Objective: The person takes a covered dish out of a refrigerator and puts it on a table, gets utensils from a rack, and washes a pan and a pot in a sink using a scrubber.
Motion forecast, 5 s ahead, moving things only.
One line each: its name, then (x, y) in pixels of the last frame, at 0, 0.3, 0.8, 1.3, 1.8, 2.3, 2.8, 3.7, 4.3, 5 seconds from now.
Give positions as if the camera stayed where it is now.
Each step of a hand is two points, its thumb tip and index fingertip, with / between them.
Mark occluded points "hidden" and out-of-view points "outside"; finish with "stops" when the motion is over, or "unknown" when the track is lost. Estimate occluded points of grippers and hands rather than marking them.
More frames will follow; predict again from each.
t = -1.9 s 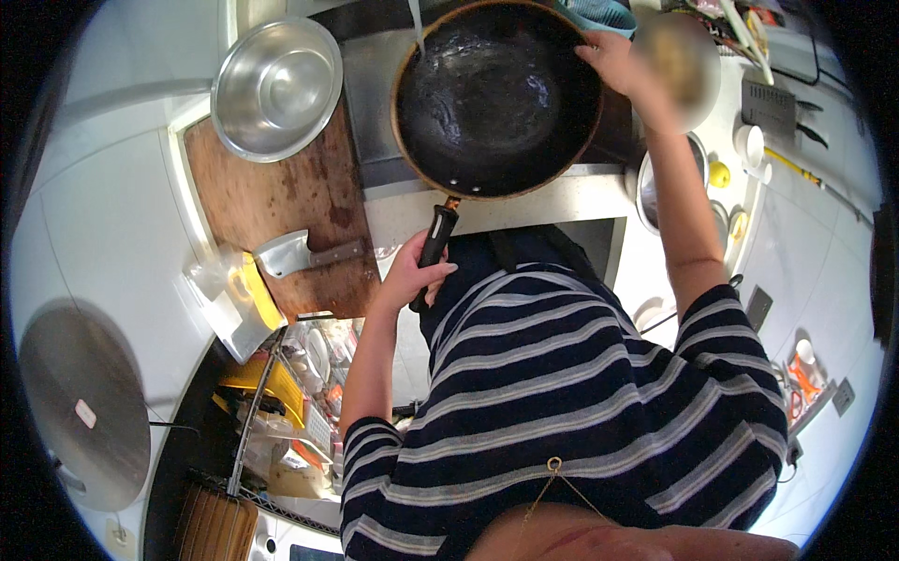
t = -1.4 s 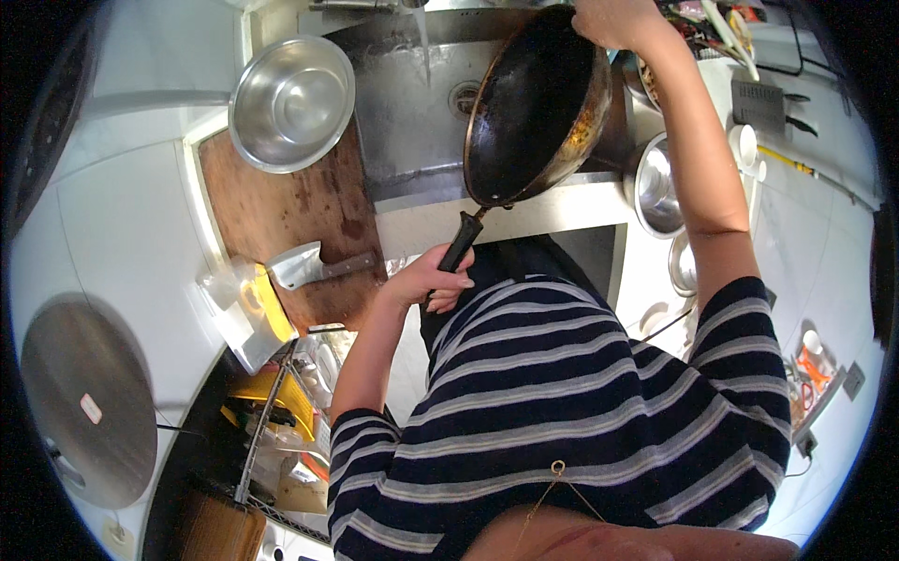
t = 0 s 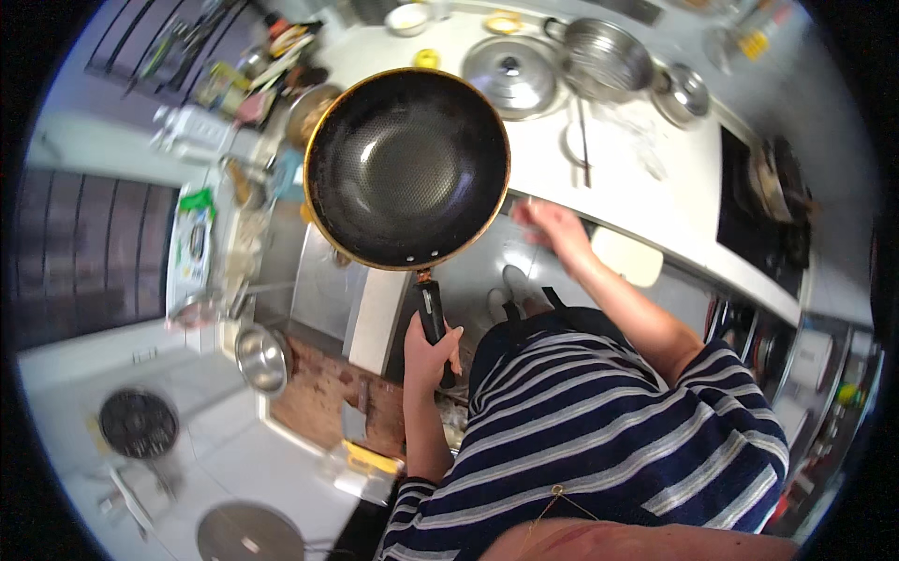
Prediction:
black wok with long handle: (407, 168) (605, 161) (774, 290) (818, 280) (815, 245) (818, 245) (818, 245) hidden hidden hidden
steel pot with black handles: (775, 182) (775, 182) (775, 182) (775, 182) (775, 182) (775, 182) (781, 183) (694, 220) (358, 259) (317, 275)
steel ladle with wooden handle: hidden (796, 201) (796, 201) (796, 201) (796, 201) (796, 201) (796, 201) (701, 210) (375, 222) (314, 255)
left hand: (461, 326)/(445, 327) (560, 316)/(550, 305) (723, 345)/(724, 342) (789, 321)/(790, 316) (802, 299)/(800, 294) (795, 305)/(790, 297) (770, 164)/(748, 146) (642, 290)/(635, 271) (342, 358)/(347, 347) (323, 321)/(328, 317)
right hand: (530, 202)/(516, 204) (573, 293)/(551, 284) (729, 319)/(717, 324) (797, 304)/(787, 307) (804, 284)/(797, 284) (808, 288)/(806, 282) (804, 201)/(805, 197) (742, 159)/(735, 152) (365, 156)/(352, 143) (299, 234)/(293, 230)

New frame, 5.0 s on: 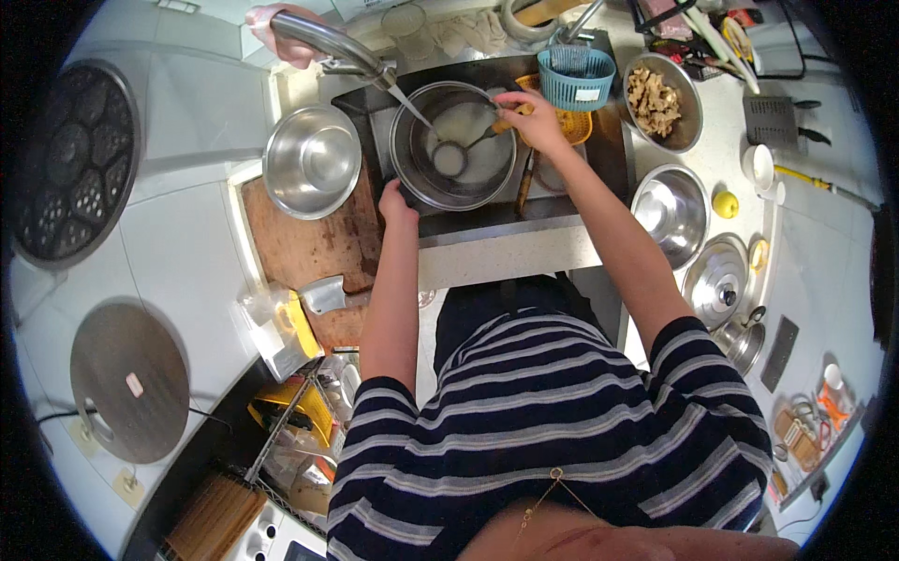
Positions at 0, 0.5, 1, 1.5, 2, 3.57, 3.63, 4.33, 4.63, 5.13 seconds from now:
steel ladle with wooden handle: (482, 137) (472, 146) (465, 183) (489, 156) (481, 157) (485, 173) (480, 179) (472, 138) (460, 158) (457, 153)
left hand: (399, 174)/(405, 173) (422, 167)/(386, 165) (413, 89)/(419, 106) (433, 186)/(430, 167) (446, 212)/(435, 193) (416, 183)/(385, 160) (413, 186)/(383, 163) (417, 185)/(387, 163) (416, 180)/(386, 157) (421, 183)/(387, 155)
right hand: (503, 112)/(503, 98) (506, 128)/(513, 119) (473, 202)/(485, 208) (516, 195)/(515, 180) (512, 190)/(494, 166) (516, 178)/(505, 161) (512, 192)/(502, 177) (510, 165)/(508, 154) (476, 177)/(479, 178) (474, 177)/(472, 161)

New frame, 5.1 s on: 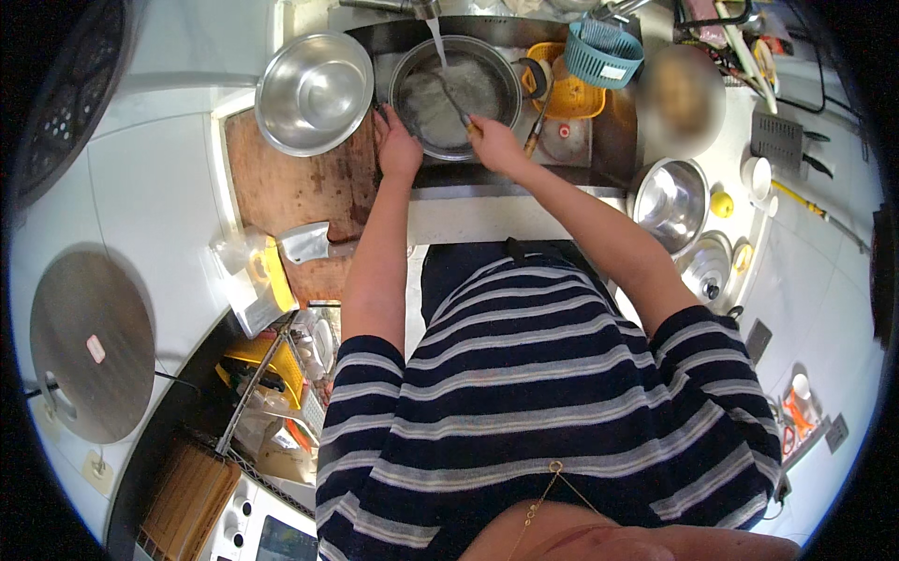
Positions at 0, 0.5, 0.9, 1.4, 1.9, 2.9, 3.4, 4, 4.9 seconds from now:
steel pot with black handles: (455, 98) (455, 98) (455, 98) (469, 103) (493, 109) (640, 104) (716, 124) (640, 119) (490, 100)
steel ladle with wooden handle: (458, 108) (455, 114) (499, 137) (531, 121) (529, 134) (550, 156) (573, 161) (518, 150) (522, 123)
left hand: (414, 135)/(382, 103) (409, 136)/(384, 104) (409, 134)/(382, 105) (396, 111)/(374, 119) (398, 117)/(407, 148) (589, 85)/(585, 97) (652, 110)/(648, 108) (496, 77)/(496, 103) (382, 127)/(400, 139)
right hand: (474, 134)/(473, 118) (488, 134)/(472, 118) (520, 157)/(517, 148) (539, 149)/(540, 132) (550, 175)/(550, 149) (576, 198)/(565, 163) (585, 199)/(576, 162) (543, 192)/(534, 166) (543, 170)/(543, 144)

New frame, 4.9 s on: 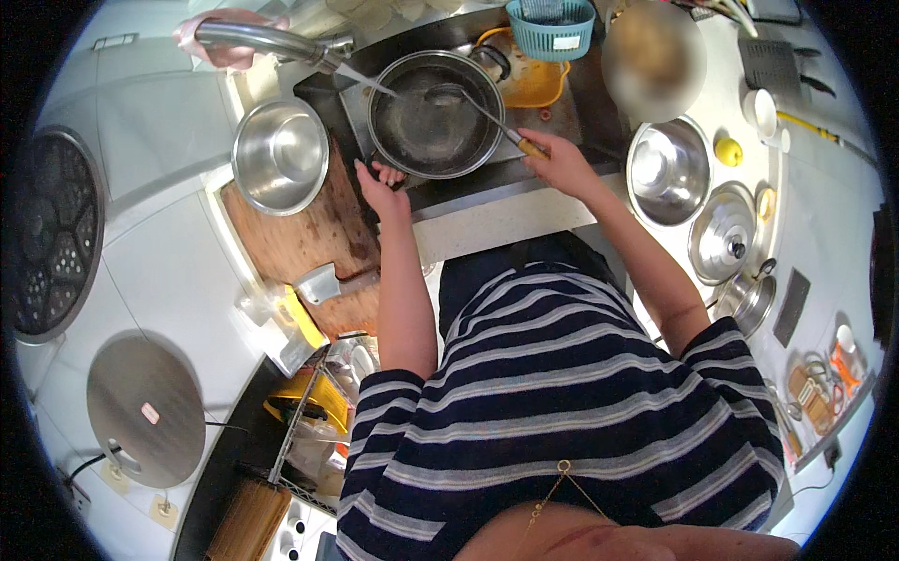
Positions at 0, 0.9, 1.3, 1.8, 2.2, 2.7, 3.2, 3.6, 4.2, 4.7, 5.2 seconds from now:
steel ladle with wooden handle: (492, 119) (418, 121) (394, 104) (413, 145) (429, 148) (408, 174) (401, 175) (404, 169) (408, 167) (413, 165) (398, 159)
steel wool scrubber: hidden hidden hidden hidden outside (401, 104) (384, 93) (395, 95) (406, 111) (402, 111) (423, 88)
left hand: (356, 160)/(376, 167) (413, 116)/(424, 114) (379, 99)/(396, 98) (417, 148)/(422, 154) (433, 157)/(435, 155) (412, 203)/(419, 179) (426, 200)/(420, 185) (427, 197)/(421, 182) (427, 191)/(414, 176) (424, 193)/(406, 176) (406, 188)/(390, 177)
right hand: (524, 164)/(521, 135) (492, 60)/(492, 57) (540, 1)/outside (531, 23)/(539, 24) (578, 2)/outside (406, 111)/(393, 87) (397, 102)/(383, 91) (407, 95)/(394, 85) (398, 121)/(401, 105) (401, 124)/(395, 114) (427, 98)/(413, 80)

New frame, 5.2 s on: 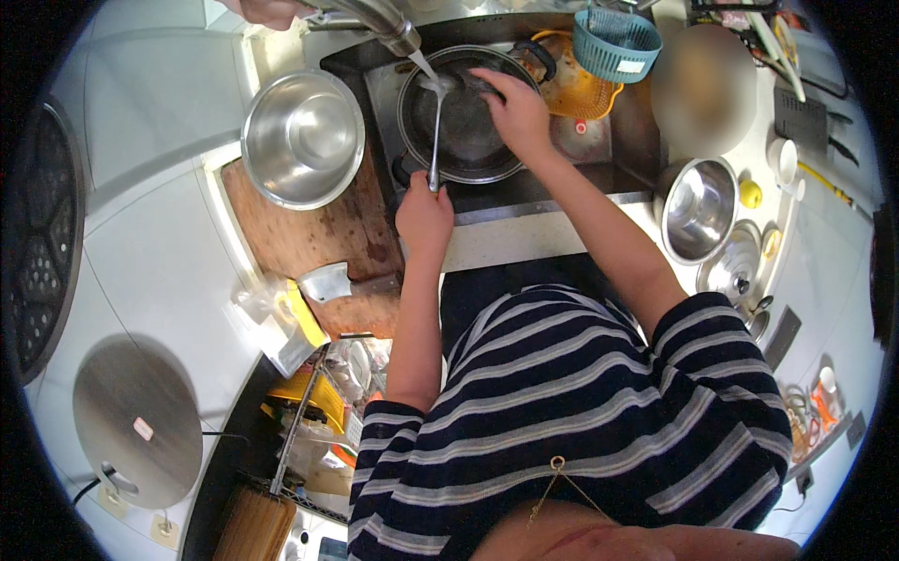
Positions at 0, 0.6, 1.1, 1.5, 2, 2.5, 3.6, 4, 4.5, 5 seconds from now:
steel ladle with wooden handle: (435, 154) (433, 184) (433, 172) (426, 179) (436, 170) (426, 180) (434, 184) (447, 163) (465, 177) (434, 176)
steel wool scrubber: (479, 84) (432, 119) (447, 84) (431, 102) (455, 69) (426, 105) (466, 83) (451, 125) (451, 121) (480, 120)
left hand: (441, 188)/(424, 173) (435, 219)/(422, 199) (432, 218)/(417, 196) (419, 230)/(409, 207) (416, 223)/(414, 194) (412, 226)/(406, 193) (459, 221)/(460, 205) (458, 190)/(478, 173) (478, 197)/(495, 190) (454, 204)/(461, 203)
right hand: (481, 96)/(470, 73) (434, 134)/(412, 124) (443, 86)/(435, 71) (427, 106)/(417, 87) (437, 72)/(428, 62) (424, 114)/(412, 94) (461, 66)/(449, 63) (457, 99)/(434, 106) (444, 98)/(434, 102) (417, 101)/(410, 101)

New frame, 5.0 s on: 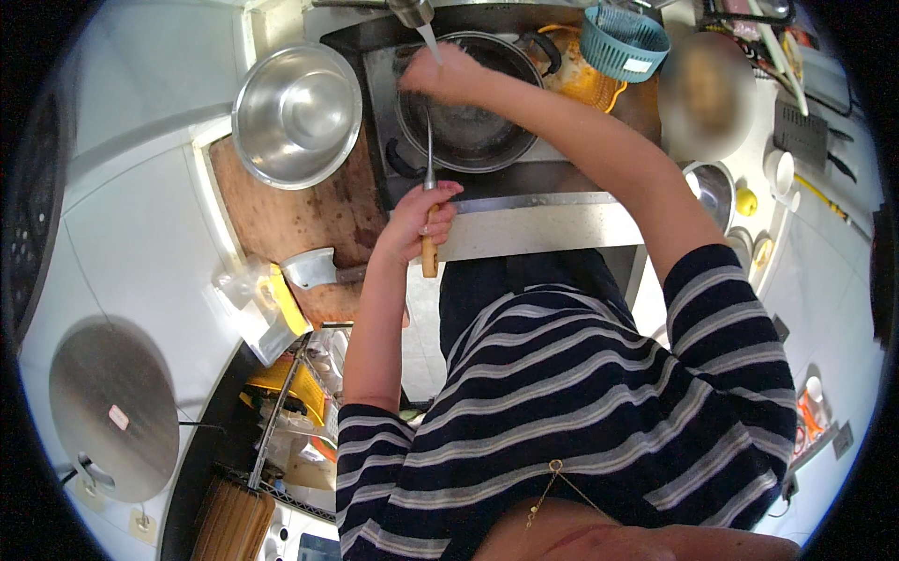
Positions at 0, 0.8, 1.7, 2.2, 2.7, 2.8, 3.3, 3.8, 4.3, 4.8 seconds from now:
steel ladle with wooden handle: (430, 161) (445, 116) (462, 48) (437, 44) (428, 132) (433, 141) (340, 244) (280, 240) (286, 247) (286, 247)
steel wool scrubber: (480, 108) (526, 111) (534, 103) (542, 105) (540, 115) (537, 118) (534, 116) (502, 109) (474, 120) hidden
left hand: (449, 191)/(456, 191) (441, 155)/(436, 150) (456, 75)/(439, 69) (432, 79)/(439, 104) (426, 156)/(415, 147) (426, 171)/(415, 156) (349, 275)/(339, 267) (301, 256)/(289, 256) (434, 139)/(393, 117) (418, 137)/(400, 127)
right hand: (417, 84)/(409, 83) (512, 118)/(514, 100) (525, 92)/(522, 83) (537, 93)/(533, 85) (533, 106)/(527, 95) (530, 106)/(523, 95) (523, 106)/(521, 99) (486, 117)/(493, 95) (483, 134)/(468, 118) (441, 100)/(435, 90)

